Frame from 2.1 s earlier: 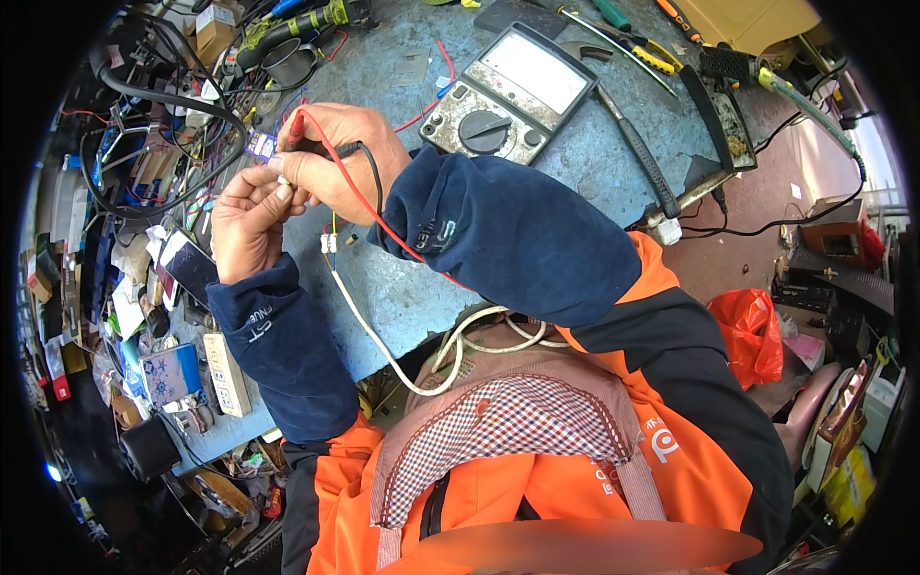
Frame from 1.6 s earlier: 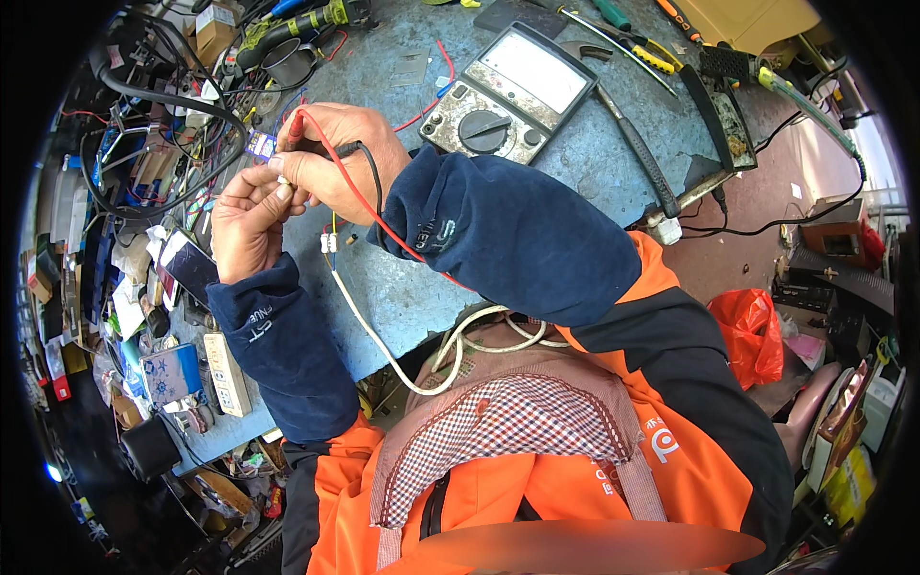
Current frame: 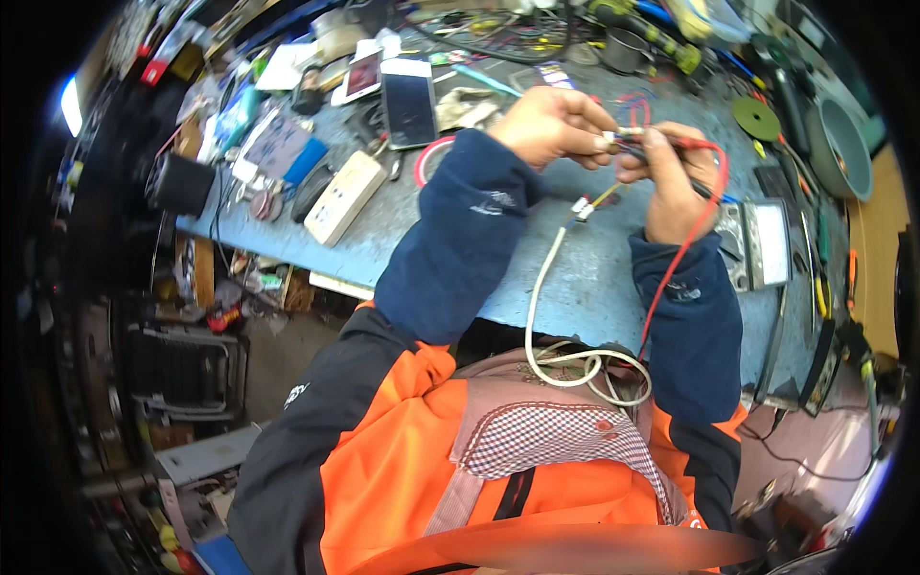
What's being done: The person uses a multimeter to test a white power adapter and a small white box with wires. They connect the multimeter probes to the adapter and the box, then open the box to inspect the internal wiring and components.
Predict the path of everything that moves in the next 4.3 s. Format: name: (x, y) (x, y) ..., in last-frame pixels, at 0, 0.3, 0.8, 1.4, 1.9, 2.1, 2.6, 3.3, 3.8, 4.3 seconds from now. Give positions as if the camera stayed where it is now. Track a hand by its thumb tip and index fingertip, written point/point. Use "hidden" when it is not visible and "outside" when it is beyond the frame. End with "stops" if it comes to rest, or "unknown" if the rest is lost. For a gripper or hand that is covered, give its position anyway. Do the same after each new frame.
red and black multimeter probes: (670, 149) (708, 151) (784, 336) (767, 326) (770, 320) (768, 317) (767, 317) (770, 316) (774, 323) (779, 328)
small white wire connector: (609, 138) (602, 131) (634, 175) stops
black smartphone: (408, 103) (408, 103) (408, 103) (408, 103) (409, 95) (424, 92) (317, 193) (311, 205) stops
small white and yellow box: hidden hidden hidden hidden hidden (399, 80) (399, 80) (411, 71) (418, 67) (422, 73)
left hand: (601, 142)/(607, 130) (602, 132)/(608, 122) (573, 117)/(576, 111) (368, 125)/(362, 114) (414, 109)/(394, 111) (398, 92)/(387, 94) (293, 188)/(292, 193) (422, 68)/(390, 82) (438, 84)/(405, 56) (448, 90)/(431, 54)
right hand: (649, 133)/(645, 128) (705, 134)/(701, 127) (787, 318)/(789, 305) (773, 316)/(770, 305) (775, 310)/(772, 302) (776, 307)/(771, 299) (775, 307)/(771, 298) (777, 309)/(773, 301) (782, 317)/(778, 308) (786, 321)/(784, 312)

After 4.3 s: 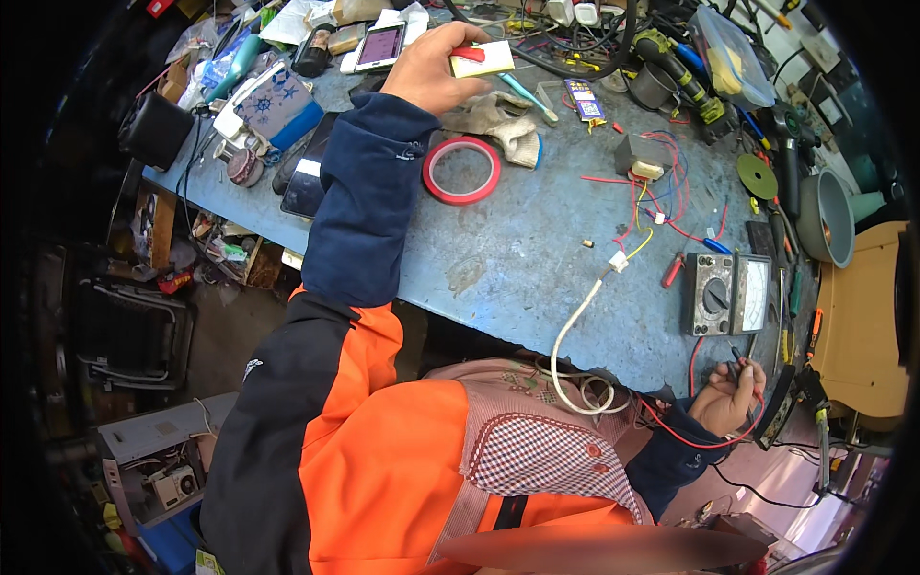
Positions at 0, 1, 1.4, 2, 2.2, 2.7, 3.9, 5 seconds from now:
small white and yellow box: (483, 57) (498, 98) (492, 100) (492, 101) (491, 101) (489, 101) (463, 69) (463, 69)
left hand: (487, 81)/(482, 40) (492, 90)/(500, 80) (485, 81)/(495, 77) (487, 78)/(496, 76) (485, 77)/(496, 76) (484, 80)/(494, 76) (458, 21)/(451, 16) (636, 189)/(630, 175)
right hand: (752, 369)/(752, 361) (751, 369)/(750, 361) (752, 370)/(750, 362) (751, 371)/(751, 363) (752, 370)/(751, 362) (751, 370)/(750, 361) (745, 366)/(745, 357) (775, 362)/(771, 348)

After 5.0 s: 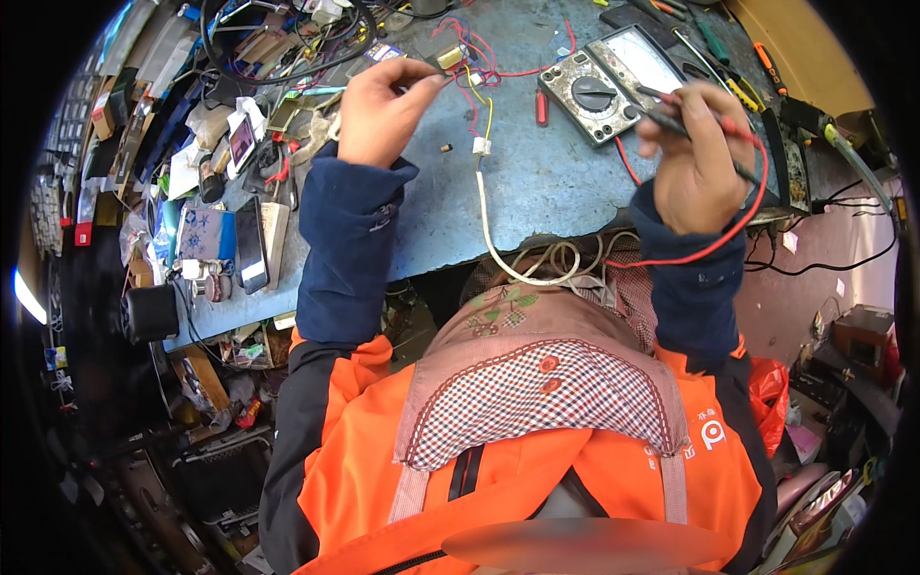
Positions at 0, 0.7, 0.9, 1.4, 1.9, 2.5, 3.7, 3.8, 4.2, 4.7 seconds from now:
red and black multimeter probes: (693, 121) (516, 53) (513, 54) (511, 55) (510, 59) (495, 59) stops
left hand: (439, 81)/(433, 76) (448, 82)/(455, 79) (446, 80)/(453, 75) (446, 81)/(453, 74) (447, 81)/(454, 74) (437, 88)/(443, 81) stops
right hand: (688, 94)/(673, 86) (478, 38)/(475, 46) (474, 40)/(473, 49) (469, 43)/(471, 50) (463, 48)/(470, 52) (451, 57)/(451, 54) (447, 64)/(458, 62) stops

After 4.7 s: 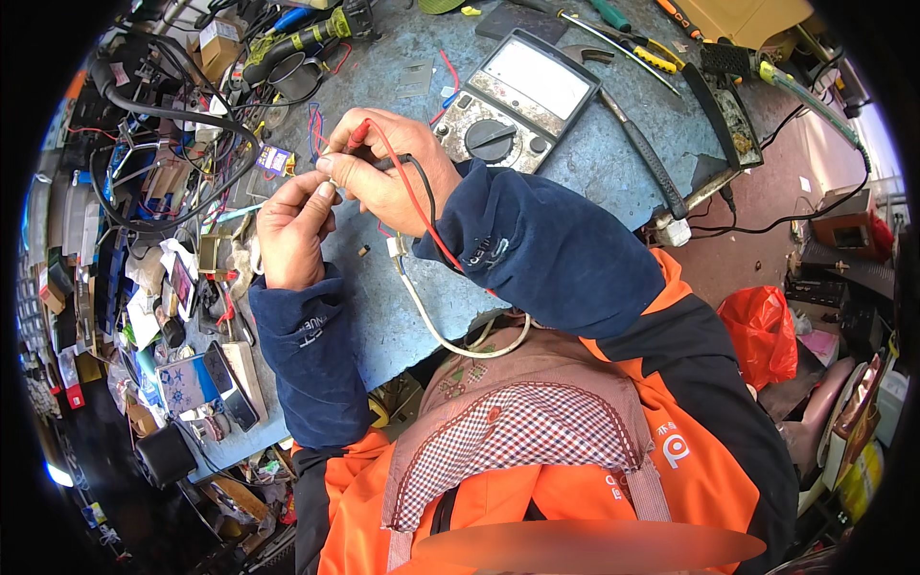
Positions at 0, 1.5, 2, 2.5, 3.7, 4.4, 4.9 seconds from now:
red and black multimeter probes: (367, 147) (366, 147) (366, 147) (365, 147) hidden (398, 134) (424, 111)

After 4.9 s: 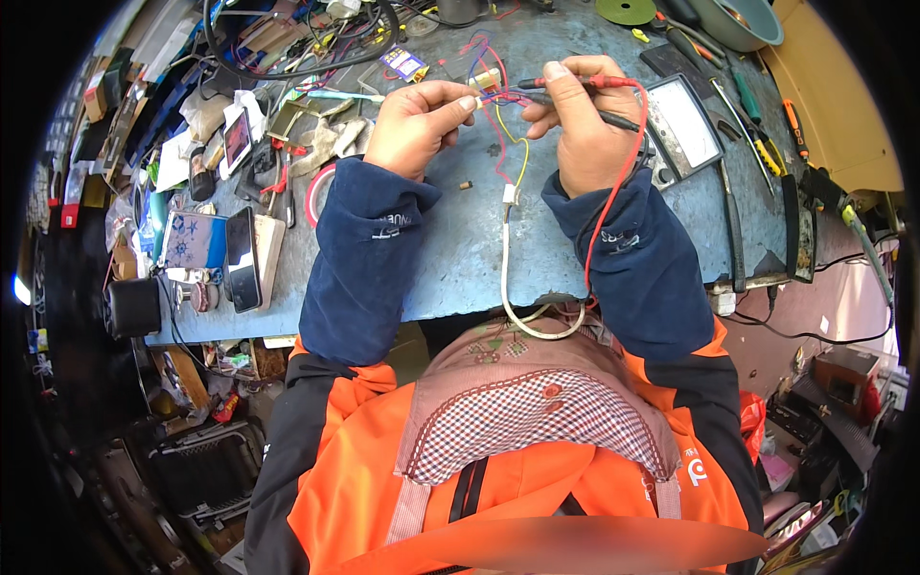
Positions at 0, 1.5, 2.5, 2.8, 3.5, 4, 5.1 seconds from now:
red and black multimeter probes: (582, 95) hidden (728, 150) stops
left hand: (471, 101)/(479, 98) (410, 70)/(414, 60) (555, 257)/(486, 269) (555, 499)/(584, 486) (144, 152)/(142, 176) (455, 90)/(427, 32) (483, 85)/(465, 35)
right hand: (549, 67)/(548, 72) (714, 332)/(731, 323) (724, 301)/(734, 301) (630, 263)/(637, 256) (579, 237)/(585, 234) (578, 234)/(584, 233) (572, 241)/(579, 238)

